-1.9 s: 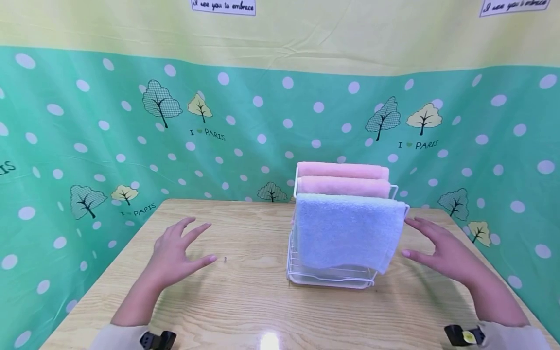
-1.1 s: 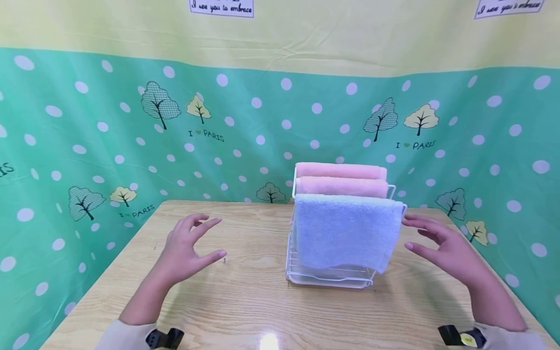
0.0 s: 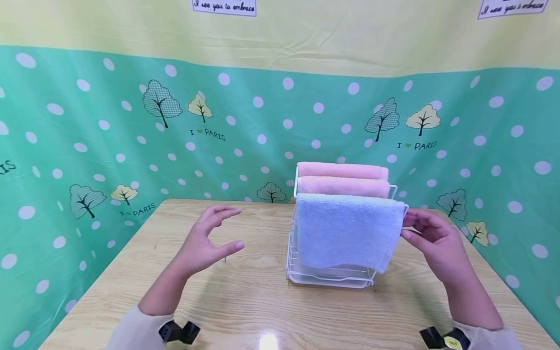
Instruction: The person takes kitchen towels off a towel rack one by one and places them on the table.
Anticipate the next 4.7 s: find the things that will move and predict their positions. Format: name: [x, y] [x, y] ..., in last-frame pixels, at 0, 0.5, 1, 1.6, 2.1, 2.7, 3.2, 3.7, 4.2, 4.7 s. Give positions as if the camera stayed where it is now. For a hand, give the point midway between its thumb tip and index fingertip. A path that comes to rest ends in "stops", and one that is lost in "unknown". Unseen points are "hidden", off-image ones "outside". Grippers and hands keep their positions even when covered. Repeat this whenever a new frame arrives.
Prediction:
left hand: [236, 229] [247, 228] [257, 227] [272, 222] [287, 216] [302, 212] [317, 207] [343, 203] [354, 204] [356, 201]

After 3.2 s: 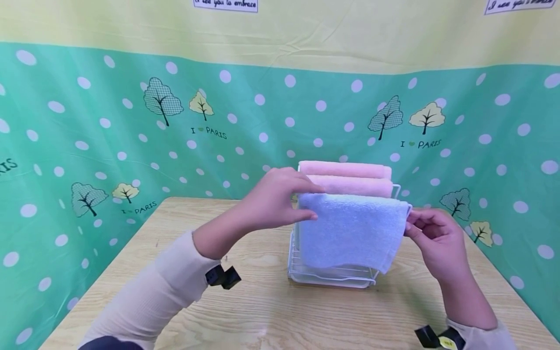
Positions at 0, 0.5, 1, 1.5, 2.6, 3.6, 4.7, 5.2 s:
light blue towel: [349, 230] [349, 230] [349, 230] [349, 231] [343, 227] [335, 208] [324, 184] [312, 171]
left hand: [319, 207] [346, 203] [357, 204] [359, 201] [349, 192] [326, 173] [293, 147] [268, 141]

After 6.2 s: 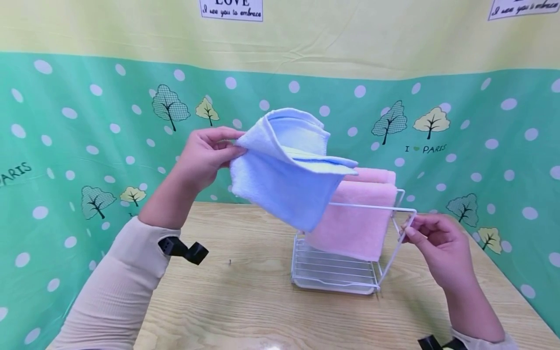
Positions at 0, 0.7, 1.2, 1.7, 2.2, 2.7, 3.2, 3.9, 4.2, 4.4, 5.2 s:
light blue towel: [288, 170] [269, 166] [250, 169] [245, 190] [257, 201] [266, 215] [254, 230] [250, 232] [251, 232] [251, 232] [256, 230]
left hand: [244, 144] [222, 139] [210, 140] [218, 160] [228, 176] [236, 195] [224, 217] [220, 225] [224, 233] [228, 239] [231, 234]

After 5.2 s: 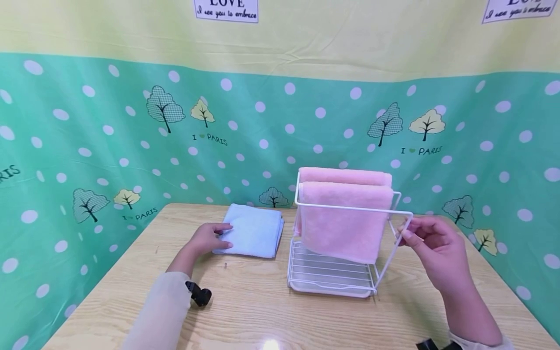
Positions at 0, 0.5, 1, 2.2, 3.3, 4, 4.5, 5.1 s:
left hand: [227, 237] [232, 231] [241, 226] [269, 206] [312, 187] [334, 188] [351, 187] [357, 188]

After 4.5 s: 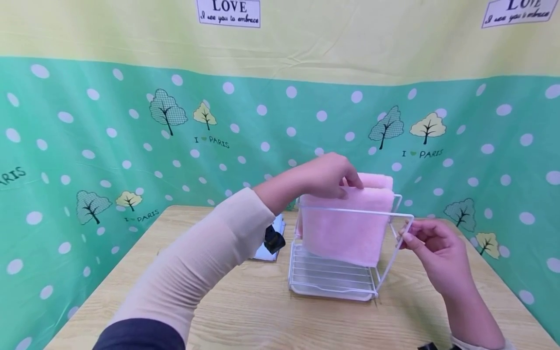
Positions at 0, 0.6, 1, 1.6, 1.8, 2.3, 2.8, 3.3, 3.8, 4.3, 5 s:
pink towel: [346, 226] [345, 226] [345, 226] [344, 224] [346, 221] [350, 210] [351, 206] [350, 202] [348, 189] [337, 176] [309, 166]
left hand: [352, 189] [358, 190] [356, 190] [355, 187] [356, 184] [353, 173] [350, 171] [345, 166] [336, 150] [312, 138] [276, 132]

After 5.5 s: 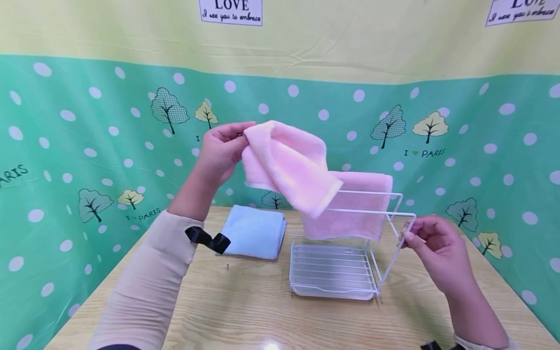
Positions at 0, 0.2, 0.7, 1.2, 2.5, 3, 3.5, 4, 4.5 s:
pink towel: [291, 166] [283, 165] [256, 159] [220, 181] [231, 209] [208, 235] [191, 237] [189, 233] [178, 236]
left hand: [250, 128] [243, 128] [216, 124] [200, 142] [210, 178] [181, 216] [160, 227] [158, 233] [144, 234]

